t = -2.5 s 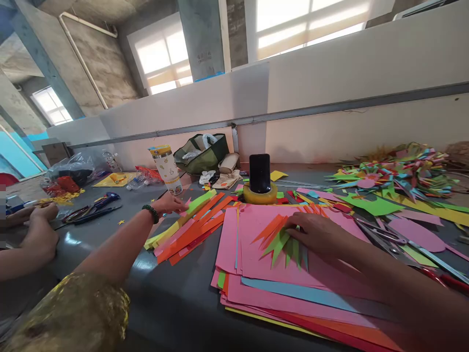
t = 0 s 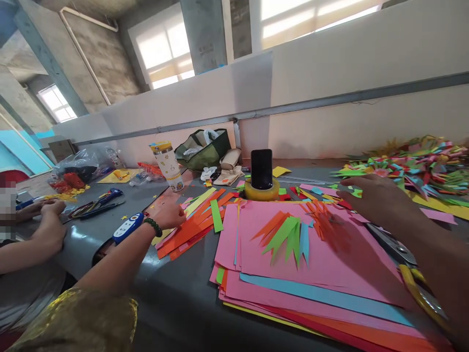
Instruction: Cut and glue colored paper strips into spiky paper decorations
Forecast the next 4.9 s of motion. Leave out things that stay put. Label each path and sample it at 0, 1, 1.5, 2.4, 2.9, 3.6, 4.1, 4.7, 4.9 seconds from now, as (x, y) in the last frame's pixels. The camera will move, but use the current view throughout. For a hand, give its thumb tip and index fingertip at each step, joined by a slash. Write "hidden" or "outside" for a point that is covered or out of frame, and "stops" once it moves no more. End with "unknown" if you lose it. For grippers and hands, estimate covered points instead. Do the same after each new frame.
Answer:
pink paper strip: hidden (284, 212) (281, 214) (288, 226) (287, 226) (287, 227) (287, 226) (288, 222) (287, 222)
right hand: (340, 190)/(341, 184) (302, 203)/(308, 215) (279, 230)/(280, 232) (288, 209)/(290, 209) (287, 211)/(288, 208) (283, 218)/(283, 210) (286, 215)/(289, 207) (293, 205)/(298, 198) (292, 204)/(293, 199)

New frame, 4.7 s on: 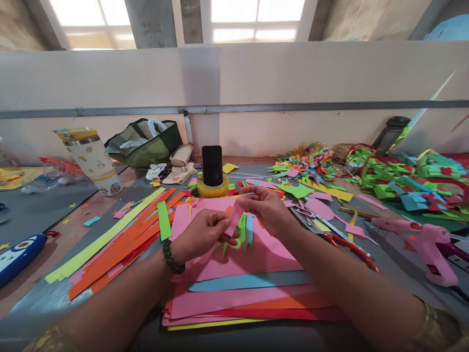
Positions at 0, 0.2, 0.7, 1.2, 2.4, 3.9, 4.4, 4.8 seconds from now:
pink paper strip: (235, 215) (234, 215) (230, 211) (226, 216) (234, 224) (224, 218) (223, 219) (220, 211)
large scissors with yellow and red handles: (322, 232) (322, 232) (322, 232) (322, 232) (322, 232) (322, 232) (336, 242) (330, 255)
left hand: (243, 221)/(227, 233) (243, 219)/(228, 232) (235, 214)/(234, 223) (226, 212)/(231, 221) (242, 219)/(232, 230) (233, 224)/(226, 225) (233, 222)/(229, 225) (227, 213)/(225, 216)
right hand: (239, 197)/(243, 190) (238, 197)/(240, 191) (230, 213)/(232, 210) (238, 215)/(230, 221) (230, 212)/(232, 208) (308, 231)/(302, 227) (367, 261)/(362, 244) unknown

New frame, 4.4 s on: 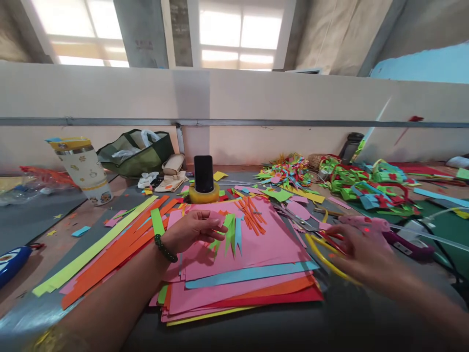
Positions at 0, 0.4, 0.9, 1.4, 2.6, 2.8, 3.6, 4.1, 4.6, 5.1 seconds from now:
pink paper strip: (215, 219) (212, 212) (224, 225) (227, 231) (226, 233) (226, 233) (226, 225) (222, 220) (224, 217) (222, 224)
large scissors with yellow and red handles: (309, 235) (304, 245) (293, 262) (286, 263) (282, 261) (283, 260) (291, 239) (294, 228) stops
left hand: (225, 221)/(221, 225) (219, 214)/(217, 217) (230, 230)/(233, 231) (234, 236)/(237, 241) (234, 240)/(236, 245) (234, 240)/(236, 245) (224, 219)/(226, 228) (221, 213)/(224, 230) (223, 211)/(226, 223) (225, 222)/(225, 234)

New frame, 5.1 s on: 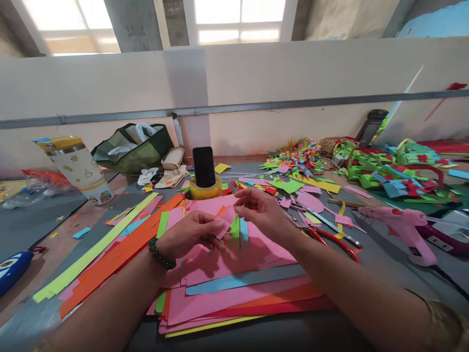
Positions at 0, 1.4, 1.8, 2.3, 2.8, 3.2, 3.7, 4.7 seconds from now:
pink paper strip: (224, 224) (223, 235) (207, 251) (224, 241) (226, 231) (228, 230) (230, 228) (231, 233)
left hand: (227, 223)/(228, 235) (227, 238)/(223, 250) (223, 228)/(227, 256) (229, 231)/(225, 255) (231, 226)/(231, 247) (234, 226)/(231, 243) (233, 227)/(234, 243) (233, 234)/(233, 248)
right hand: (237, 212)/(234, 200) (228, 230)/(232, 235) (230, 234)/(224, 235) (229, 234)/(229, 236) (230, 223)/(231, 230) (231, 227)/(231, 230) (233, 224)/(240, 228) (235, 231)/(240, 237)

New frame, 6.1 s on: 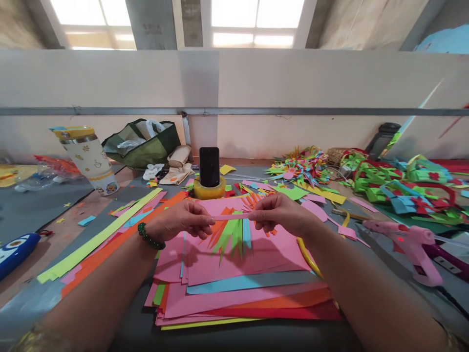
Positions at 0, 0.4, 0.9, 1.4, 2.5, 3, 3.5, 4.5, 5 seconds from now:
pink paper strip: (229, 217) (218, 202) (211, 204) (204, 204) (207, 200) (206, 202) (207, 205) stops
large scissors with yellow and red handles: (303, 244) (303, 244) (303, 244) (303, 244) hidden (276, 276) (274, 276) stops
left hand: (217, 220)/(210, 226) (227, 207)/(229, 210) (224, 205)/(223, 215) (222, 206)/(221, 214) (223, 206)/(221, 215) (225, 211)/(226, 220) (227, 213)/(230, 223) (228, 214)/(232, 227) (227, 217)/(231, 227)
right hand: (248, 215)/(252, 220) (236, 206)/(239, 214) (230, 217)/(239, 226) (253, 227)/(262, 235) unknown

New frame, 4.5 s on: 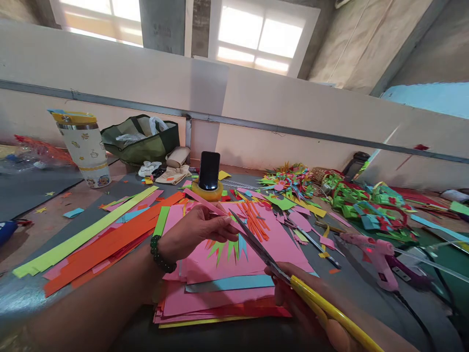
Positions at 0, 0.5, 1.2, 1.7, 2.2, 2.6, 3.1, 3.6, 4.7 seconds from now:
pink paper strip: (213, 207) (212, 207) (213, 207) (214, 208) (216, 208) (212, 202) (215, 220) (225, 219) (240, 213)
large scissors with yellow and red handles: (278, 271) (278, 271) (278, 269) (277, 270) (302, 243) (304, 243) (318, 245) stops
left hand: (234, 216)/(236, 228) (233, 218)/(234, 228) (234, 219)/(238, 231) (235, 218)/(238, 232) (232, 221)/(233, 232) (224, 223)/(224, 229) (223, 240)/(220, 239) (224, 250)/(226, 254) (226, 219)/(228, 231)
right hand: (329, 319)/(268, 270) (330, 325)/(269, 276) (326, 326)/(268, 273) (309, 322)/(269, 275) (297, 253)/(296, 244) (313, 249)/(309, 246) (234, 250)/(234, 254) (232, 222)/(232, 213) (247, 200)/(248, 191)

